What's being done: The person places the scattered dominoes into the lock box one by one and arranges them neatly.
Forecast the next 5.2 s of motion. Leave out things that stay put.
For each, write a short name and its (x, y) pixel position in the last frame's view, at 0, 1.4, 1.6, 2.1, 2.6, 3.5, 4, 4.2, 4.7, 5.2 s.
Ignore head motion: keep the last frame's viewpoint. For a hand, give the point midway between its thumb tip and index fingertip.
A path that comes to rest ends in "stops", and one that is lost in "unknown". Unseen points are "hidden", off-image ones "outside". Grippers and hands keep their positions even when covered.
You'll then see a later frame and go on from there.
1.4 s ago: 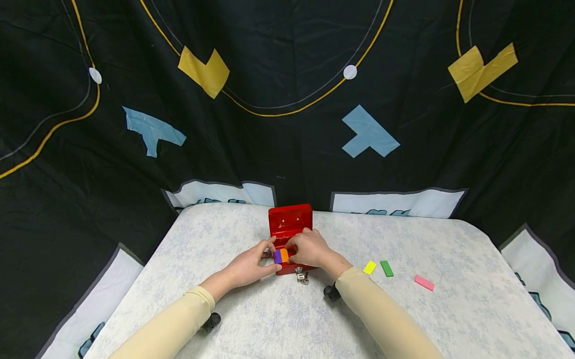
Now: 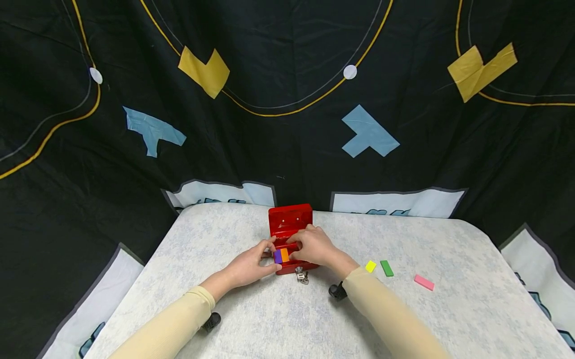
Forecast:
right hand: (282, 249) (333, 239) (342, 239) (364, 244) (375, 253) (380, 265) stops

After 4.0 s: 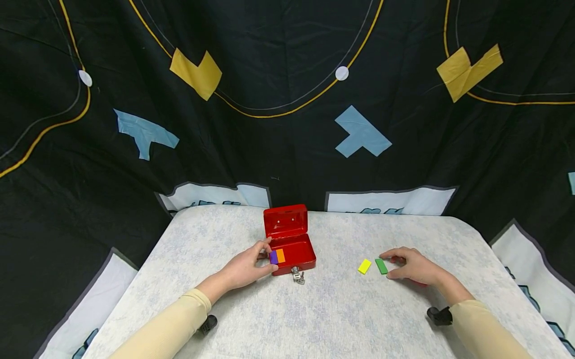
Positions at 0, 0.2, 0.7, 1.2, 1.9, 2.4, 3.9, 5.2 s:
green domino: (381, 266) (381, 266) (381, 266) (381, 266) (381, 266) (381, 266) (381, 264) (358, 249)
right hand: (374, 264) (374, 265) (374, 265) (374, 265) (374, 265) (374, 265) (374, 262) (352, 250)

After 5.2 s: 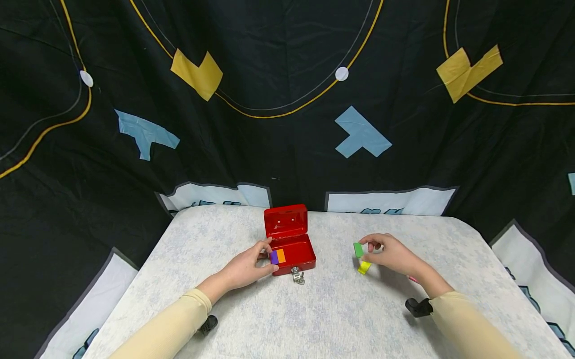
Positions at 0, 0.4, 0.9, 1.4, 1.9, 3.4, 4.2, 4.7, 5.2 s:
green domino: (358, 249) (346, 248) (331, 249) (321, 248) (312, 249) (288, 250) stops
right hand: (352, 250) (340, 250) (327, 249) (316, 249) (308, 249) (285, 250) stops

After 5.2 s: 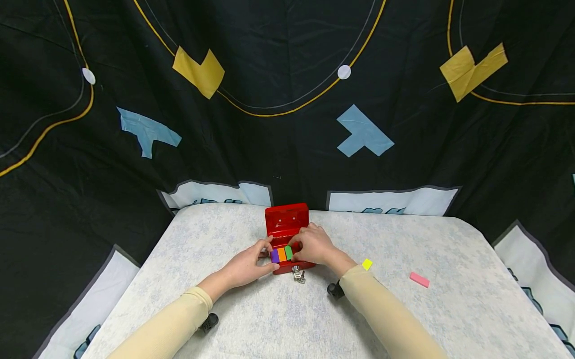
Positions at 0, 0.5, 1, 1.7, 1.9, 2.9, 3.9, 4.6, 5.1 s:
right hand: (284, 252) (284, 252) (284, 252) (283, 251) (283, 251) (311, 242) (356, 264) (360, 266) (360, 268)

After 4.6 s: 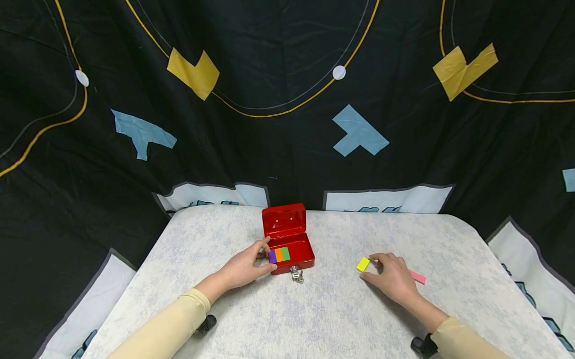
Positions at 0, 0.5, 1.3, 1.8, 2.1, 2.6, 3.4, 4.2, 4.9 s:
yellow domino: (363, 264) (363, 264) (363, 264) (363, 264) (363, 264) (363, 263) (358, 252) (340, 241) (316, 241)
right hand: (357, 265) (358, 267) (357, 267) (358, 267) (358, 267) (358, 267) (353, 253) (335, 243) (312, 242)

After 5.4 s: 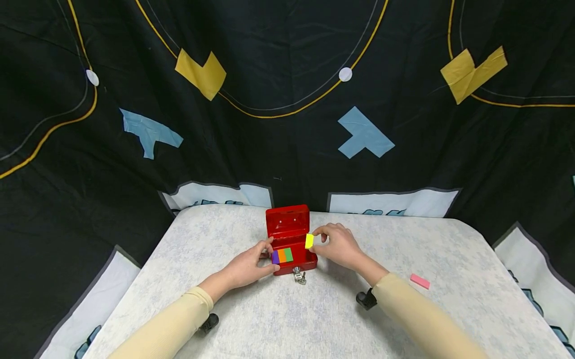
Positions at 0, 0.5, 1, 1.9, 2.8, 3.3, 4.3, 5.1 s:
yellow domino: (309, 241) (304, 242) (300, 247) (296, 251) stops
right hand: (305, 242) (300, 243) (295, 247) (292, 251) (292, 253) (291, 253) (291, 253) (294, 247)

